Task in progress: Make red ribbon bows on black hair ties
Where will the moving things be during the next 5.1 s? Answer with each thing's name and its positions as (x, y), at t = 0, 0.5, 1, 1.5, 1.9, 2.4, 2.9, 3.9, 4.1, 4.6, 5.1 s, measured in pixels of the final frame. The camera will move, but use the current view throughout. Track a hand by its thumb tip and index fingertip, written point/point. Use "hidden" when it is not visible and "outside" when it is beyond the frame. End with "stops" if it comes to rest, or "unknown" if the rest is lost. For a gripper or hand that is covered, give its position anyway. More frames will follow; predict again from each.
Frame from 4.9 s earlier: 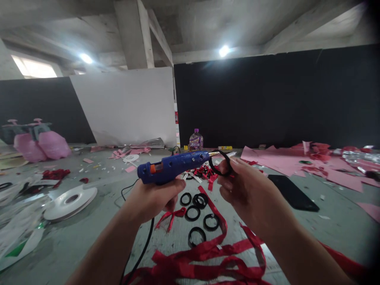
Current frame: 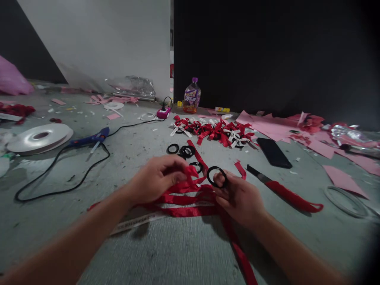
black hair tie: (217, 177) (212, 184) (208, 184) (208, 188) (208, 191) (207, 191) (206, 185) (207, 186) stops
red ribbon bow: (188, 173) (211, 200) (211, 193) (211, 199) (210, 202) (208, 200) (206, 190) (206, 185) (208, 185) (208, 185) (209, 188)
left hand: (185, 175)/(187, 173) (199, 189)/(208, 192) (199, 189)/(201, 192) (204, 193)/(201, 196) (203, 193)/(197, 193) (204, 193)/(210, 185) (208, 198)/(207, 176) (205, 189)/(203, 184) (208, 192)/(205, 185) (207, 189)/(206, 185) (206, 196)/(204, 188)
right hand: (225, 177)/(226, 182) (220, 183)/(219, 192) (217, 188)/(218, 198) (216, 190)/(216, 202) (216, 194)/(217, 205) (216, 196)/(217, 207) (215, 191)/(217, 201) (208, 190)/(205, 180) (210, 189)/(206, 185) stops

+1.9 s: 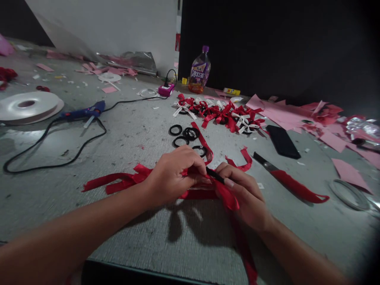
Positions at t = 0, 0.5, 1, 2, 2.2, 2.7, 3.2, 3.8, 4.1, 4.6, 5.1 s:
black hair tie: (215, 175) (214, 175) (213, 168) (214, 170) (214, 170) (215, 169) (217, 170) (216, 172) (216, 170) (209, 170) (209, 167)
red ribbon bow: (218, 187) (216, 185) (214, 174) (213, 168) (215, 168) (216, 169) (216, 172) (216, 175) (215, 174) (210, 159) (214, 157)
left hand: (209, 177)/(203, 176) (211, 177)/(218, 168) (214, 182)/(215, 159) (211, 173)/(209, 168) (215, 176)/(211, 169) (214, 172)/(212, 169) (212, 180)/(210, 171) (216, 186)/(212, 174) (213, 182)/(211, 173) (210, 163)/(207, 161) (207, 158)/(199, 153)
right hand: (224, 179)/(224, 190) (224, 181)/(224, 192) (222, 176)/(223, 186) (215, 174)/(212, 163) (217, 173)/(213, 169) (214, 173)/(215, 169) (215, 174)/(214, 170) (213, 176)/(211, 172) (213, 176)/(211, 170) (217, 167)/(212, 166) (221, 164)/(215, 165)

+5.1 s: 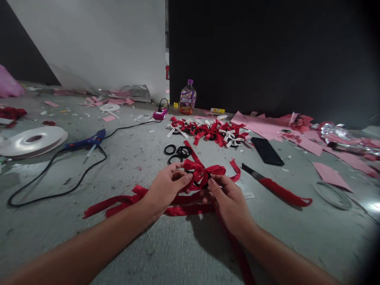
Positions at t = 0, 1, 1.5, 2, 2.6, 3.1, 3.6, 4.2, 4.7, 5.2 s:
red ribbon bow: (204, 173) (203, 172) (208, 132) (193, 125) hidden hidden hidden hidden hidden hidden
left hand: (197, 175)/(191, 170) (198, 183)/(196, 174) (181, 165)/(185, 163) (179, 166)/(185, 166) (159, 172)/(168, 163) (212, 270)/(227, 244) (188, 254)/(194, 277) (137, 269)/outside outside outside
right hand: (209, 178)/(205, 180) (207, 179)/(204, 176) (207, 129)/(206, 130) (186, 117)/(190, 115) (231, 168)/(229, 172) (247, 179)/(250, 190) (241, 176)/(242, 181) stops

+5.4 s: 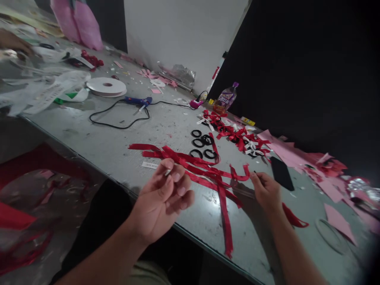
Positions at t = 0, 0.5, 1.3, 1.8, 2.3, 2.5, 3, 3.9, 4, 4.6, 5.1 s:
left hand: (175, 177)/(169, 171) (187, 186)/(175, 169) (191, 192)/(193, 188) (190, 198)/(204, 200) (192, 188)/(193, 196) (189, 191)/(181, 197) (186, 192)/(178, 204) (196, 214)/(194, 226) (197, 213)/(195, 226) (194, 207)/(189, 223) (189, 200)/(185, 223)
right hand: (251, 173)/(251, 180) (250, 173)/(250, 179) (203, 189)/(199, 189) (201, 194)/(200, 199) (206, 189)/(204, 197) (207, 188)/(203, 188) (204, 190)/(204, 192) (203, 192)/(201, 197) (203, 193)/(201, 198) (204, 195)/(201, 199) (200, 199)/(196, 191)

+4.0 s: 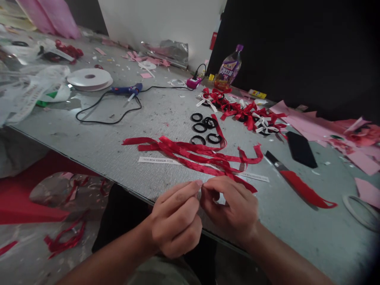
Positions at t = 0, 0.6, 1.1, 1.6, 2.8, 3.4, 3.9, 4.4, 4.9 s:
red ribbon strip: (188, 164) (188, 164) (188, 164) (188, 164) (188, 116) (299, 91) (276, 30) (255, 41) (258, 5)
left hand: (200, 212)/(199, 225) (196, 204)/(193, 222) (190, 196)/(187, 223) (188, 201)/(199, 213) (236, 101)/(214, 111) (366, 80)/(328, 108) (293, 5)/(281, 37) (265, 26)/(239, 61) outside
right hand: (206, 186)/(205, 193) (207, 189)/(204, 194) (203, 193)/(198, 186) (200, 197)/(195, 195) (289, 226)/(295, 220) (323, 97)/(288, 88) (318, 37)/(318, 22) (288, 39)/(273, 30) (269, 33)/(257, 22)

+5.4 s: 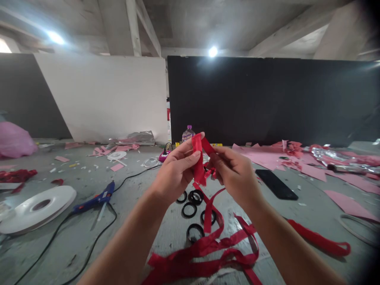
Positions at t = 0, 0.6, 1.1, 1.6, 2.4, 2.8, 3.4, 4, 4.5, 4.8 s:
red ribbon strip: (199, 153) (204, 160) (212, 155) (206, 157) (204, 157) (204, 157) (194, 162) (219, 182) (212, 174) (213, 174)
left hand: (202, 153)/(205, 135) (207, 167)/(214, 150) (213, 160)/(202, 147) (212, 160)/(213, 156) (206, 160)/(210, 155) (208, 157)/(211, 155) (196, 157)/(197, 161) (218, 189)/(222, 198) (217, 181)/(215, 186) (215, 184)/(213, 191)
right hand: (211, 155)/(204, 149) (208, 165)/(197, 162) (210, 153)/(207, 153) (208, 157)/(208, 149) (208, 156)/(210, 149) (207, 157)/(211, 150) (208, 167)/(206, 153) (216, 159)/(208, 144) (211, 168)/(205, 159) (214, 171)/(205, 166)

